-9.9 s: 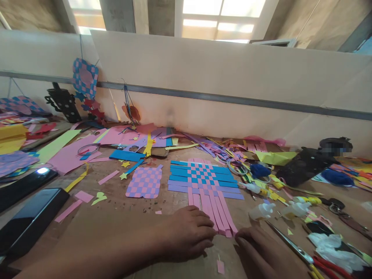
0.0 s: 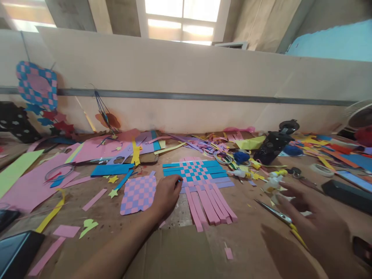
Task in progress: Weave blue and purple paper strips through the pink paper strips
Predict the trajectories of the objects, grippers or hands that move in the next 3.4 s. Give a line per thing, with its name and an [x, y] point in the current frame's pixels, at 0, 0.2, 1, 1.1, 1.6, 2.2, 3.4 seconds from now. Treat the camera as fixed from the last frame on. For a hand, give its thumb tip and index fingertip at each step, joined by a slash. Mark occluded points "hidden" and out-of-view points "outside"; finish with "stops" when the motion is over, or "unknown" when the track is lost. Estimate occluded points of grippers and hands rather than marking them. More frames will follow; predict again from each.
right hand: [278, 195]/[278, 185] [246, 200]/[244, 190] [250, 206]/[244, 200] stops

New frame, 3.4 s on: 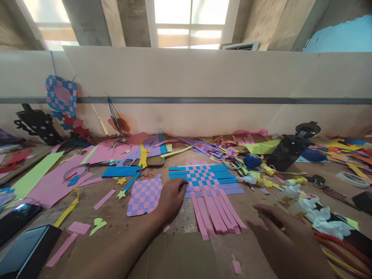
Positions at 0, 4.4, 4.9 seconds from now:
left hand: [185, 185]/[189, 187] [178, 166]/[178, 165] [182, 165]/[183, 168]

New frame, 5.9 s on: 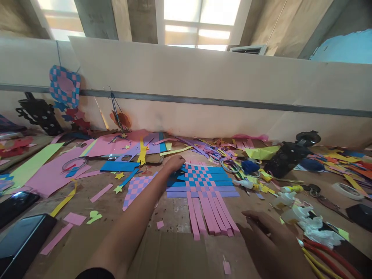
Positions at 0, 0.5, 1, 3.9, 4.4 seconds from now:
left hand: [182, 162]/[184, 165] [193, 164]/[187, 166] [192, 160]/[185, 161] [193, 166]/[191, 167] [187, 164]/[183, 164]

